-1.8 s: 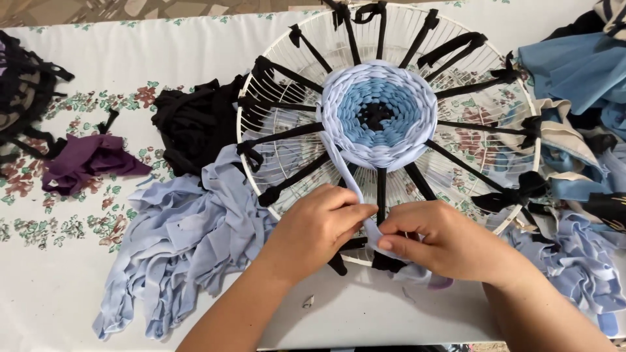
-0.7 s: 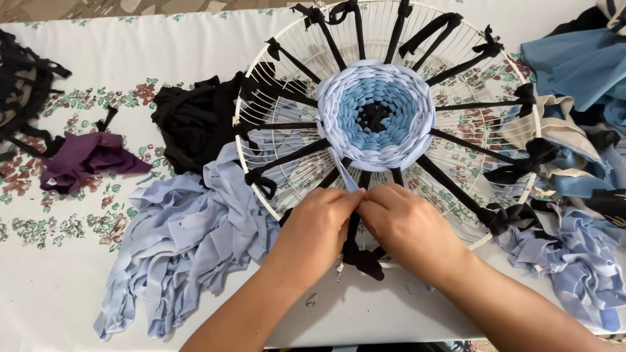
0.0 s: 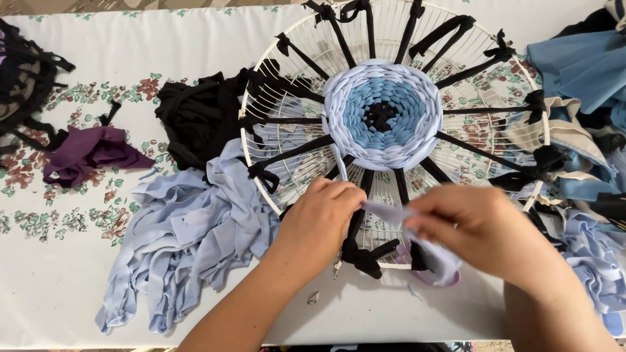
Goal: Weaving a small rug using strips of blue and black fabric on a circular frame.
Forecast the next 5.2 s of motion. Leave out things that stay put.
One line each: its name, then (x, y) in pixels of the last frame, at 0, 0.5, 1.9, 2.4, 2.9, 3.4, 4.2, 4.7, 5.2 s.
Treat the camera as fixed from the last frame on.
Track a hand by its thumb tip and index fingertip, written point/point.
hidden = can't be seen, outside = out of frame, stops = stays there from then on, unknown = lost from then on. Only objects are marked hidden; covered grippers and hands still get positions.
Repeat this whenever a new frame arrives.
white round wire frame with woven rug: (381, 115) (381, 115) (389, 120) (375, 119) (360, 109) (357, 115) (366, 115) stops
light blue fabric strip: (385, 212) (362, 198) (358, 197) (366, 199) (405, 188) (401, 177) (391, 195) (373, 208) (411, 183)
left hand: (351, 212)/(360, 198) (361, 212)/(361, 192) (334, 87)/(344, 56) (323, 88)/(322, 81) (296, 77)/(297, 68) (431, 220)/(418, 197) (364, 204)/(351, 182) (364, 217)/(366, 214) (412, 257)/(418, 208)
right hand: (420, 227)/(413, 218) (390, 212)/(377, 204) (379, 228)/(383, 221) (387, 203)/(387, 196) (415, 186)/(405, 192) (424, 184)/(417, 172) (421, 188)/(426, 183) (429, 200)/(412, 192) (438, 188)/(428, 175)

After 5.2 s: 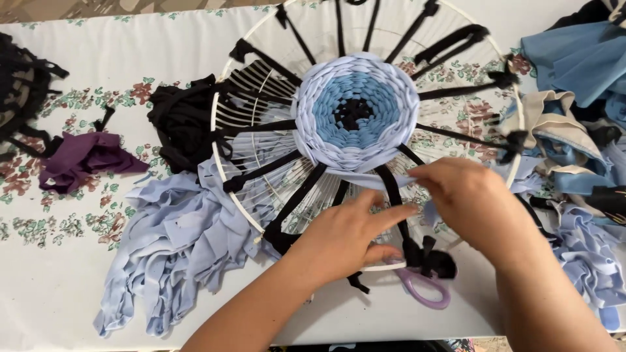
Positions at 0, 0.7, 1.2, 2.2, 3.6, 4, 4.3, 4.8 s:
white round wire frame with woven rug: (355, 114) (375, 117) (376, 122) (378, 120) (379, 108) (369, 109) stops
light blue fabric strip: (397, 182) (381, 177) (385, 222) (381, 204) (358, 181) (358, 182) (358, 181) (376, 172)
left hand: (399, 256)/(403, 207) (360, 206)/(355, 189) (380, 242)/(381, 219) (376, 212)/(380, 188) (357, 56)/(377, 15) (349, 46)/(358, 29) (403, 101)/(412, 61) (389, 178)/(383, 150)
right hand: (424, 186)/(414, 173) (401, 190)/(400, 179) (411, 209)/(394, 190) (393, 209)/(393, 194) (379, 199)/(360, 172) (379, 197)/(359, 175) (383, 195)/(359, 172) (390, 174)/(384, 160)

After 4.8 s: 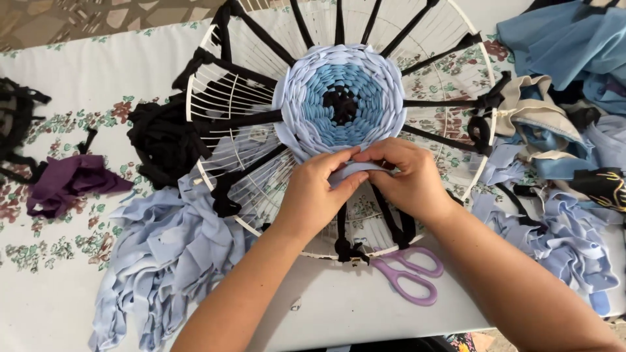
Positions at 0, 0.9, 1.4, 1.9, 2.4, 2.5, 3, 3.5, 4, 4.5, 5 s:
white round wire frame with woven rug: (340, 105) (331, 104) (331, 104) (331, 104) (327, 100) (328, 97) (323, 81) (316, 76) stops
light blue fabric strip: (354, 170) (352, 172) (355, 168) (357, 167) (353, 170) (356, 172) (315, 147) (322, 149) (358, 173) stops
purple-handled scissors: (393, 268) (393, 268) (393, 268) (393, 268) (393, 268) (393, 268) (366, 253) (387, 229) (404, 165) (393, 168) (393, 170)
left hand: (366, 175)/(359, 148) (343, 155)/(353, 151) (350, 161)/(357, 164) (363, 176)/(356, 170) (353, 179)/(347, 177) (350, 175)/(345, 170) (313, 148)/(313, 146) (320, 153)/(323, 154) (360, 182)/(359, 178) (357, 179)/(360, 172) (362, 185)/(365, 178)
right hand: (370, 171)/(361, 158) (375, 166)/(370, 162) (375, 164)/(370, 162) (377, 165)/(371, 162) (390, 258)/(369, 242) (379, 249)/(374, 246) (375, 280)/(388, 248) (413, 244)/(401, 232) (370, 176)/(374, 173) (360, 182)/(368, 177) (360, 185)/(369, 181)

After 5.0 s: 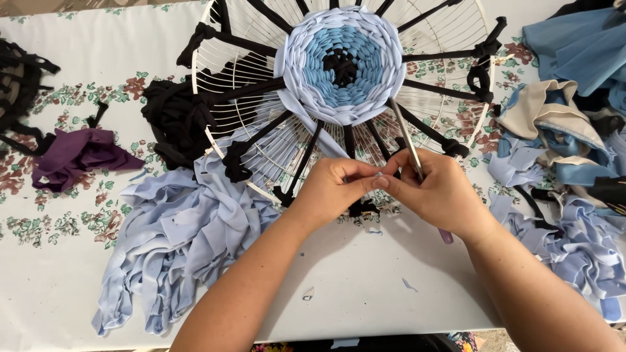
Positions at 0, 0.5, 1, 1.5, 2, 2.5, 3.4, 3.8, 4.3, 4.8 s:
light blue fabric strip: (378, 174) (377, 168) (363, 170) (373, 173) (353, 157) (348, 157) (338, 146) stops
purple-handled scissors: (419, 168) (419, 163) (405, 151) (385, 164) (370, 156) (368, 155) (375, 150) (378, 151) stops
left hand: (384, 182)/(385, 175) (378, 173)/(377, 168) (381, 177)/(377, 171) (376, 181)/(377, 177) (348, 161)/(348, 156) (346, 161)/(346, 155) (339, 145)/(309, 135) (341, 148)/(309, 133) (340, 150)/(306, 126) (343, 149)/(307, 122)
right hand: (382, 182)/(391, 179) (389, 169)/(395, 166) (412, 159)/(410, 128) (392, 177)/(404, 157) (412, 167)/(404, 157) (401, 179)/(389, 161) (389, 189)/(415, 153) (395, 181)/(413, 157) (391, 183)/(410, 160) (390, 192)/(416, 164)

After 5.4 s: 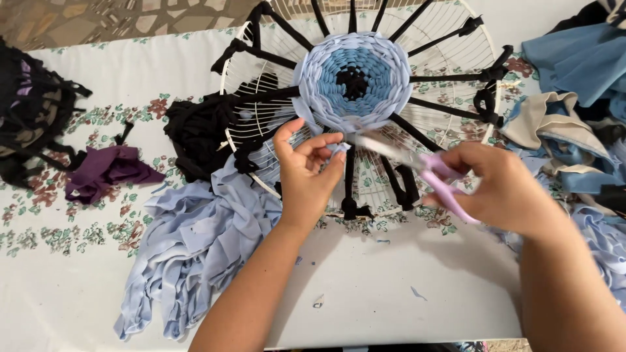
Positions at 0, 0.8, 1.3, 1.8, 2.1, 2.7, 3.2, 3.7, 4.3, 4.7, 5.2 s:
light blue fabric strip: (338, 149) (360, 158) (363, 164) (368, 170) (367, 165) (360, 172) (362, 156) (364, 153) (345, 143) (346, 146) (358, 146)
purple-handled scissors: (415, 161) (410, 226) (403, 225) stops
long black fabric strip: hidden hidden hidden hidden hidden hidden hidden (199, 127) (312, 156) (303, 164) (371, 161)
pile of black fabric strips: (201, 136) (201, 136) (201, 136) (201, 136) (201, 136) (201, 136) (201, 136) (196, 123) (193, 150) (200, 167) (204, 166)
left hand: (342, 156)/(306, 125) (354, 158)/(329, 151) (354, 157)/(340, 154) (376, 175)/(354, 143) (361, 166)/(345, 141) (371, 177)/(352, 150) (249, 119)/(245, 114) (212, 141)/(202, 148) (375, 186)/(380, 176) (386, 194)/(392, 177) (345, 184)/(338, 177)
right hand: (425, 201)/(434, 181) (428, 219)/(427, 211) (377, 157)/(373, 156) (385, 156)/(383, 162) (384, 160)/(379, 162) (380, 163)/(375, 163) (402, 150)/(401, 148) (384, 166)/(383, 150) (374, 193)/(370, 164) (381, 185)/(373, 168) (464, 122)/(445, 136)

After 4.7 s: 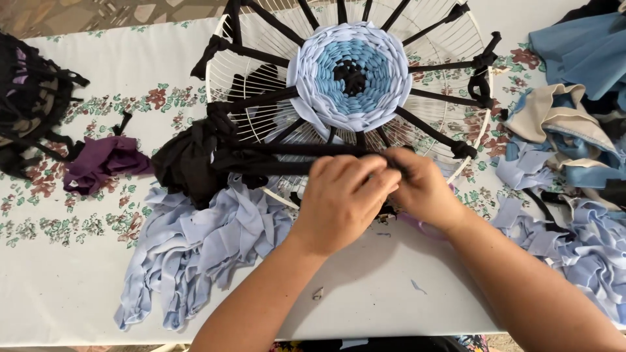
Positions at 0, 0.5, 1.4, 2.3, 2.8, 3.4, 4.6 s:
light blue fabric strip: (347, 138) (360, 138) (376, 159) (368, 150) (364, 151) (369, 176) (381, 159)
long black fabric strip: (303, 156) (372, 154) (338, 155) (351, 174) (361, 182) (330, 163) (352, 176)
left hand: (387, 187)/(393, 170) (345, 177)/(339, 170) (349, 155)/(363, 148) (371, 166)/(368, 164) (375, 173)/(373, 164) (354, 153)/(352, 146) (372, 167)/(374, 163)
right hand: (383, 179)/(375, 161) (469, 114)/(449, 129) (388, 171)/(382, 160) (392, 167)/(388, 146) (388, 164)/(388, 160) (396, 161)/(382, 154) (400, 155)/(394, 145)

